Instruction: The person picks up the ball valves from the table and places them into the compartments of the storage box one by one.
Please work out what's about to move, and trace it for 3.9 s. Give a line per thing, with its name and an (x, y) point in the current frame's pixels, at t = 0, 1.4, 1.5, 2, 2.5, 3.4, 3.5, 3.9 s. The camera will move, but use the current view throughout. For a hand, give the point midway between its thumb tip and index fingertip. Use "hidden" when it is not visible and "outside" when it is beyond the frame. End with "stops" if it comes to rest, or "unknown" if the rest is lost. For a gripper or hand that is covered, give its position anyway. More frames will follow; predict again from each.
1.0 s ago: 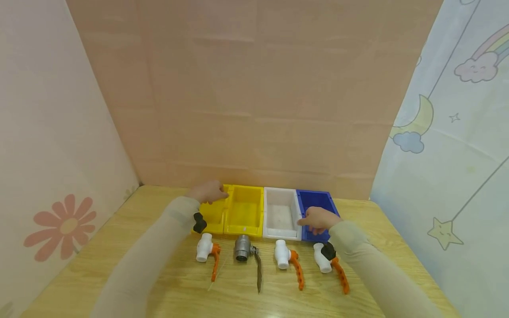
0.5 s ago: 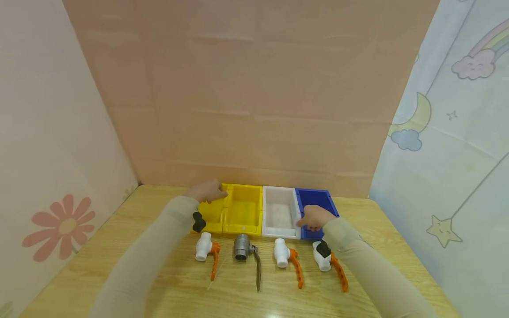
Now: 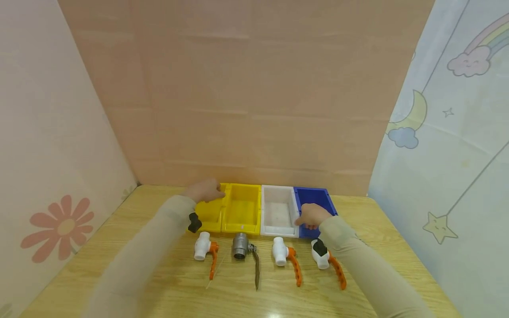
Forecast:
small white ball valve with orange handle: (204, 247) (204, 247) (204, 247) (206, 249) (206, 249) (204, 191) (205, 181) hidden
left hand: (224, 199) (209, 248) (209, 250) (211, 254) (211, 254) (212, 196) (213, 185) unknown

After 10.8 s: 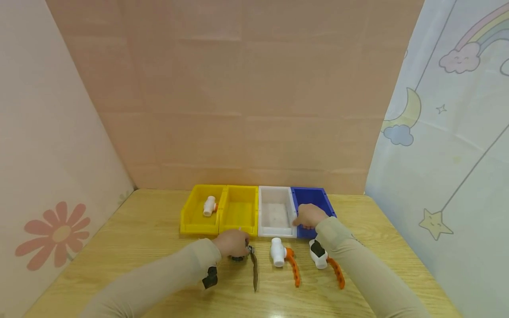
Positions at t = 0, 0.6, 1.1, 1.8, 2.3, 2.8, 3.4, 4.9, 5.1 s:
metal ball valve: (240, 251) (240, 250) (238, 248) (234, 190) (237, 170) (241, 182) (242, 190) (244, 203) (244, 203)
left hand: (250, 254) (249, 255) (249, 254) (247, 195) (247, 174) (248, 185) (249, 193) (248, 203) (248, 203)

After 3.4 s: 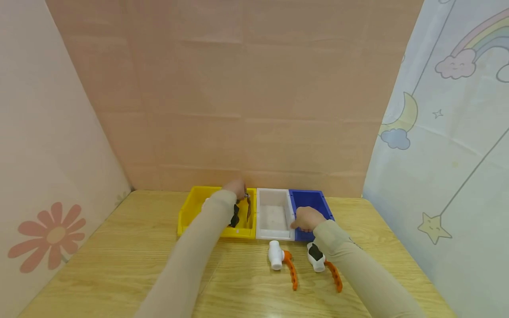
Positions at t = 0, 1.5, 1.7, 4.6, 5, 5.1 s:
metal ball valve: (240, 195) (241, 208) stops
left hand: (247, 198) (246, 209) (246, 209) (245, 207) (246, 202) (246, 198)

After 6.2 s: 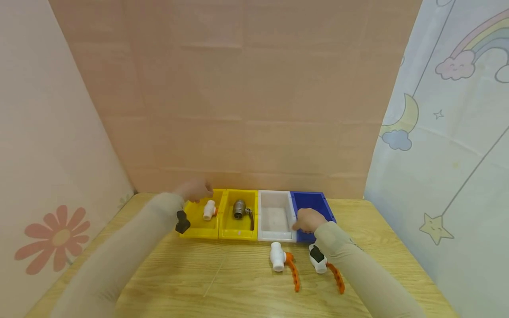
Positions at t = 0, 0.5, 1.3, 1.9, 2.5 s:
left hand: (215, 197) (217, 223) (222, 226) (223, 222) unknown

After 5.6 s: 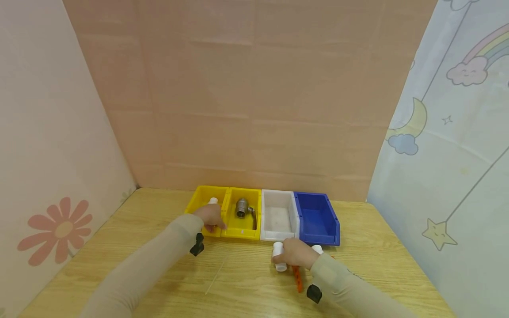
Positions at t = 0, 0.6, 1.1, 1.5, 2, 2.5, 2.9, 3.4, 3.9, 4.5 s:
white ball valve with orange handle: (282, 257) (282, 256) (286, 225) (287, 200) (285, 181) (280, 187) (278, 196) (276, 204) (272, 210) (272, 214)
right hand: (283, 263) (283, 261) (289, 234) (290, 205) (285, 184) (280, 189) (278, 197) (276, 204) (272, 212) (272, 212)

